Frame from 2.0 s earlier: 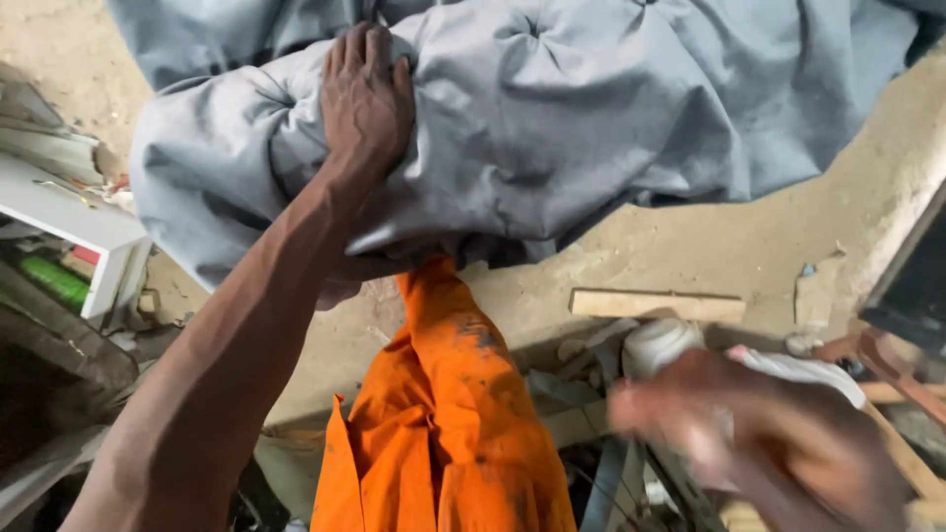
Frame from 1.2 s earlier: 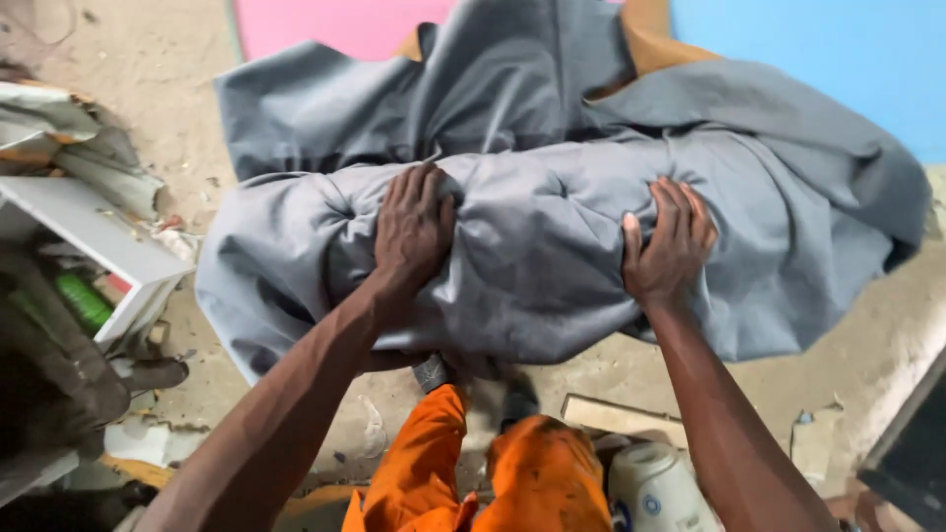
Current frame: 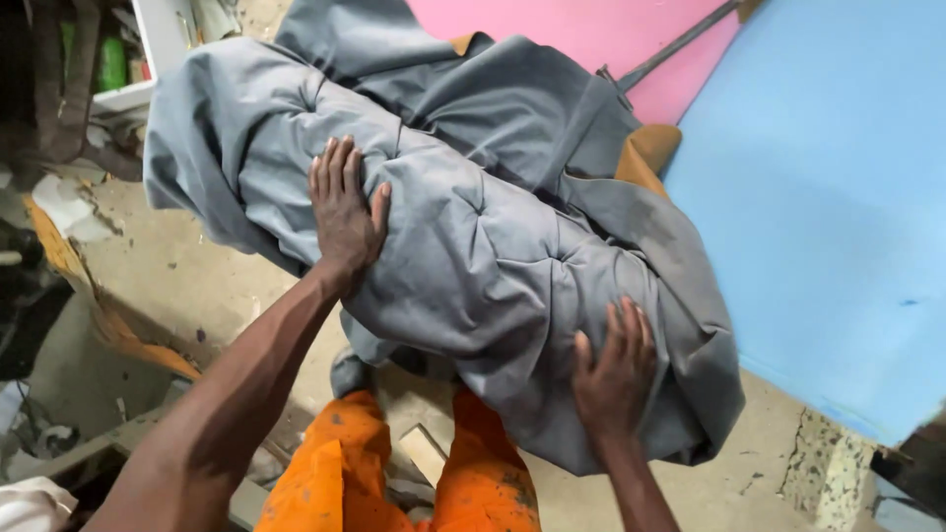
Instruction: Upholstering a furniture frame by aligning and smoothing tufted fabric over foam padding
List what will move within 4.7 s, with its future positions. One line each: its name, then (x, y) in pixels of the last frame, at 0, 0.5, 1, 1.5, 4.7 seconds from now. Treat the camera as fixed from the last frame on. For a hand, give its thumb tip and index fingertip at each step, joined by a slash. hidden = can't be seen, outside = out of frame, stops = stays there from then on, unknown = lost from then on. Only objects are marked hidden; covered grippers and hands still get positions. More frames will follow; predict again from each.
grey tufted velvet fabric with tan backing: (466, 214) (433, 211) (404, 220) (446, 225) (479, 264)
left hand: (385, 181)/(360, 149) (398, 179)/(366, 145) (350, 236)/(339, 215) (477, 414)/(483, 413) outside
right hand: (575, 329)/(605, 301) (584, 338)/(608, 308) (589, 345)/(609, 316) (598, 345)/(621, 313) outside

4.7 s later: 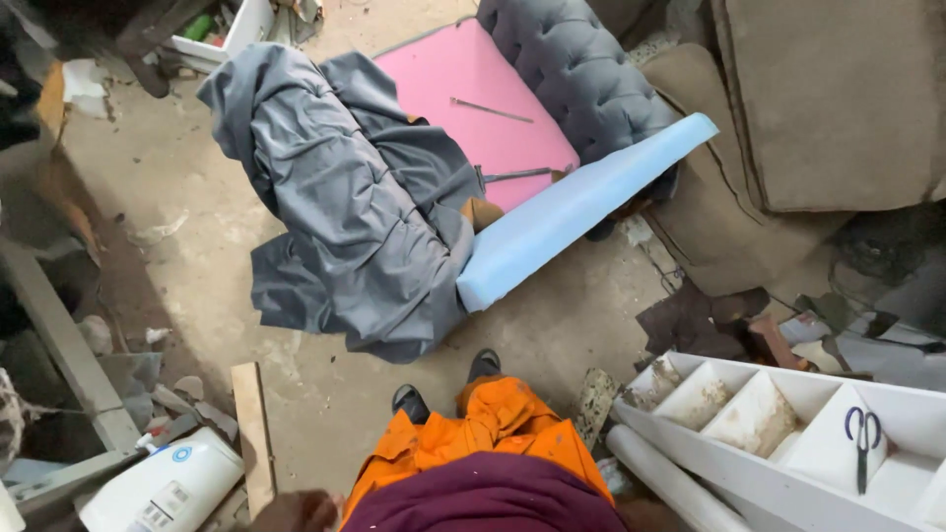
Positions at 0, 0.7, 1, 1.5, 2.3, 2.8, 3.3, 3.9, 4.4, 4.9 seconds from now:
grey tufted velvet fabric with tan backing: (347, 199) (347, 199) (347, 199) (347, 199) (347, 199) (347, 199) (347, 199) (347, 199) (392, 222) (392, 232)
left hand: (322, 482)/(309, 496) (445, 510)/(496, 489) (597, 377)/(628, 365) (597, 170)/(594, 167) (500, 248)/(489, 256) (502, 246)/(489, 254) (501, 248)/(488, 256) (486, 239)/(482, 245) (441, 291)/(430, 276) (450, 276)/(425, 273)
right hand: (605, 486)/(628, 500) (500, 361)/(505, 373) (521, 311)/(515, 318) (616, 207)/(612, 221) (518, 223)/(519, 227) (519, 226)/(517, 229) (517, 226)/(516, 231) (508, 228)/(512, 232) (458, 262)/(442, 252) (456, 273)/(440, 267)

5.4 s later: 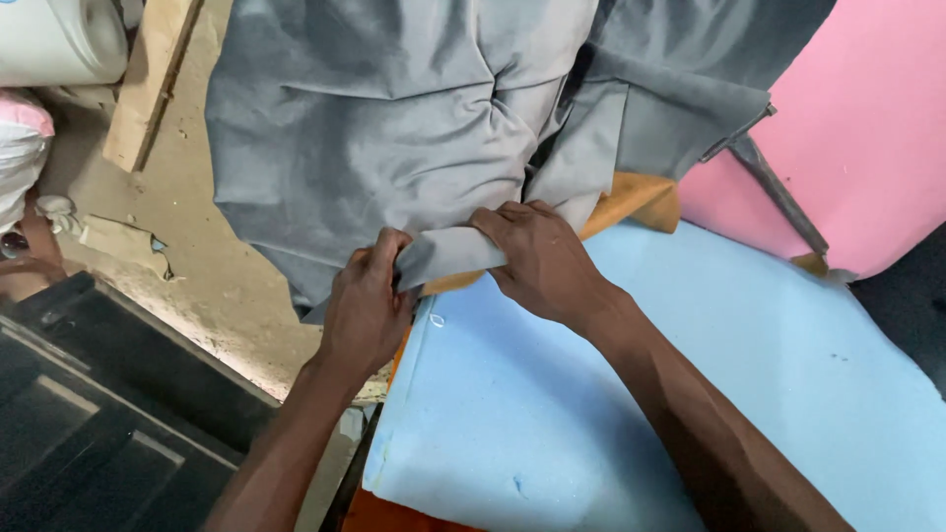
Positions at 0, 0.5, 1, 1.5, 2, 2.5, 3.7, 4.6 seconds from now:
grey tufted velvet fabric with tan backing: (466, 96) (463, 114) (463, 112) (470, 104) (475, 96) (481, 91) (466, 99) (495, 75)
left hand: (410, 287)/(410, 239) (447, 264)/(432, 226) (443, 265)/(433, 237) (467, 288)/(457, 211) (485, 261)/(467, 175) (488, 296)/(467, 221) (438, 218)/(446, 177) (488, 341)/(475, 285)
right hand: (493, 263)/(472, 232) (465, 292)/(471, 239) (494, 252)/(481, 217) (481, 281)/(468, 205) (484, 298)/(481, 197) (508, 232)/(501, 214) (477, 242)/(485, 169) (502, 273)/(502, 270)

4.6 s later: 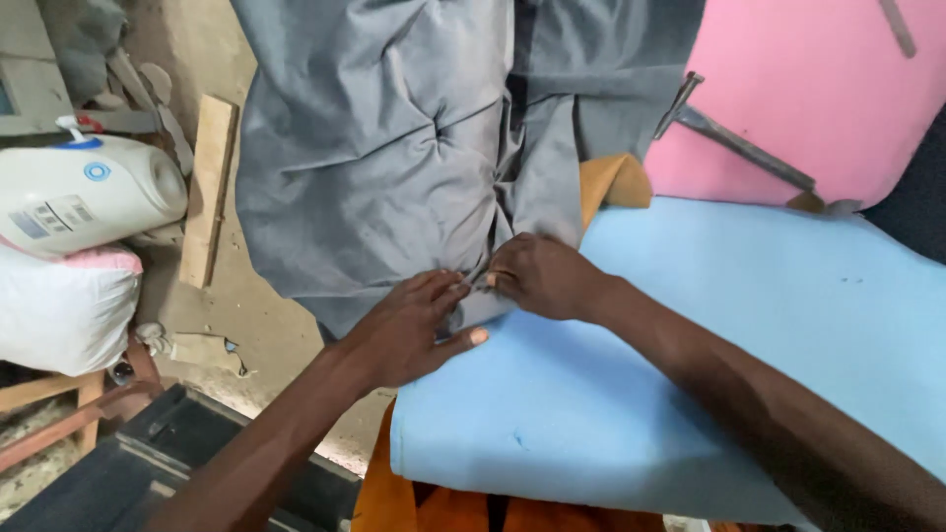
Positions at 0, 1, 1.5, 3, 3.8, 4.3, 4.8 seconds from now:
grey tufted velvet fabric with tan backing: (436, 126) (406, 72) (439, 7) (426, 28) (527, 12) (515, 15) (510, 23)
left hand: (479, 335)/(465, 295) (297, 237)/(313, 234) (481, 174)/(486, 180) (485, 221)/(472, 223) (513, 187)/(504, 191) (497, 200)/(484, 190) (484, 209)/(484, 200)
right hand: (489, 282)/(493, 281) (325, 362)/(346, 352) (338, 311)/(415, 348) (148, 310)/(198, 302) (298, 222)/(333, 230) (429, 207)/(465, 246) (425, 221)/(458, 248)

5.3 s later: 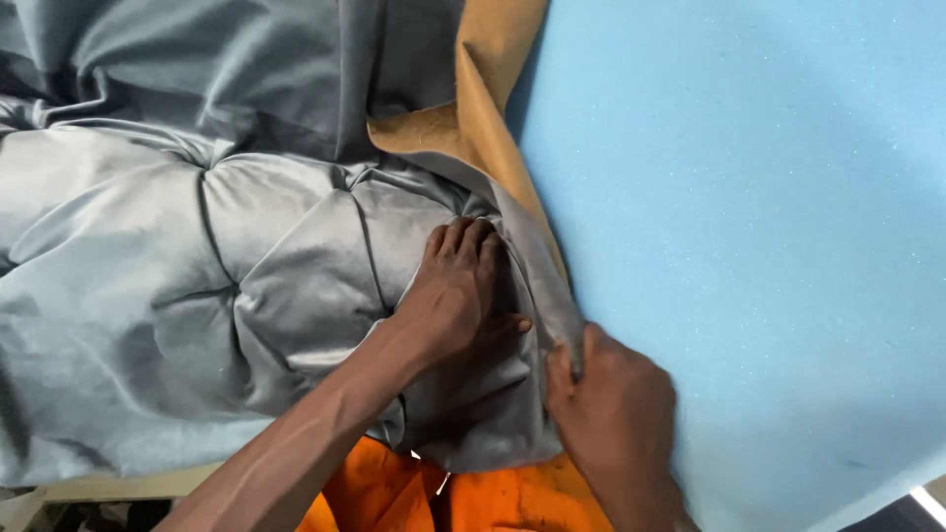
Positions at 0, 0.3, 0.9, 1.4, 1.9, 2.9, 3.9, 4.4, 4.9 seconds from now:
grey tufted velvet fabric with tan backing: (281, 222) (282, 222) (279, 223) (281, 222) (275, 226) (270, 227) (274, 221) (280, 227) (285, 252)
left hand: (531, 328)/(500, 235) (534, 329)/(494, 239) (506, 268)/(489, 246) (493, 274)/(497, 246) (503, 278)/(500, 240) (505, 256)/(509, 250) (513, 283)/(523, 295) (522, 329)/(536, 302) (467, 478)/(462, 478)
right hand: (556, 355)/(588, 339) (590, 338)/(603, 365) (603, 316)/(615, 316) (515, 387)/(604, 307) (551, 330)/(604, 305) (516, 356)/(525, 316) (527, 401)/(553, 371) (552, 438)/(573, 460) (580, 432)/(591, 429)

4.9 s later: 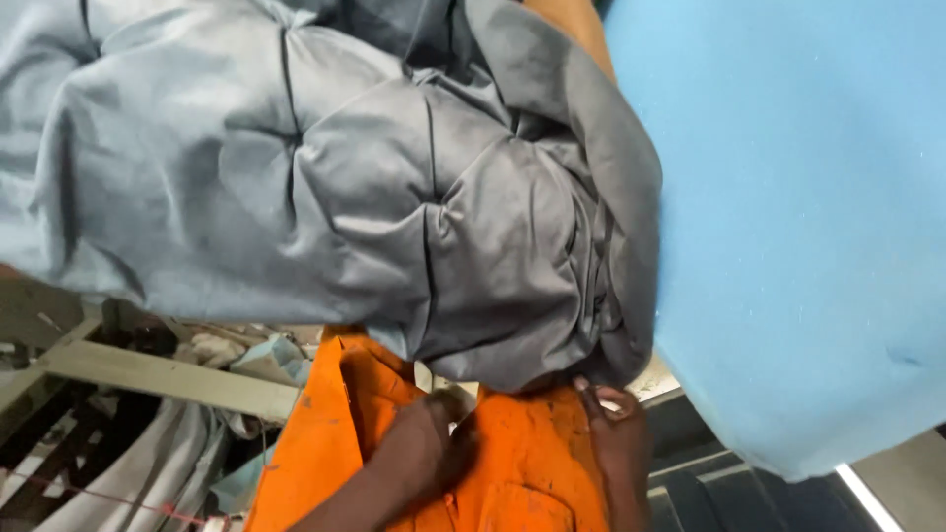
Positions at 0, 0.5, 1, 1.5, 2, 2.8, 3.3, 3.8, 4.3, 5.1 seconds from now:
grey tufted velvet fabric with tan backing: (333, 148) (402, 191) (435, 227) (382, 217) (349, 142) (341, 98) (346, 96) (340, 89) (351, 84) (345, 66)
left hand: (465, 406)/(459, 407) (489, 340)/(483, 342) (443, 401)/(458, 417) (475, 331)/(457, 346) (560, 225)/(552, 229) (535, 162)/(511, 161) (532, 169)/(529, 168) (544, 180)/(563, 178) (547, 192)/(548, 202) (539, 159)/(546, 167)
right hand: (581, 387)/(591, 389) (623, 378)/(634, 403) (652, 452)/(662, 433) (603, 465)/(632, 501) (543, 301)/(551, 318) (519, 306)/(533, 312) (522, 290)/(542, 305) (535, 305)/(548, 268) (536, 301)/(542, 266) (514, 298)/(546, 267)

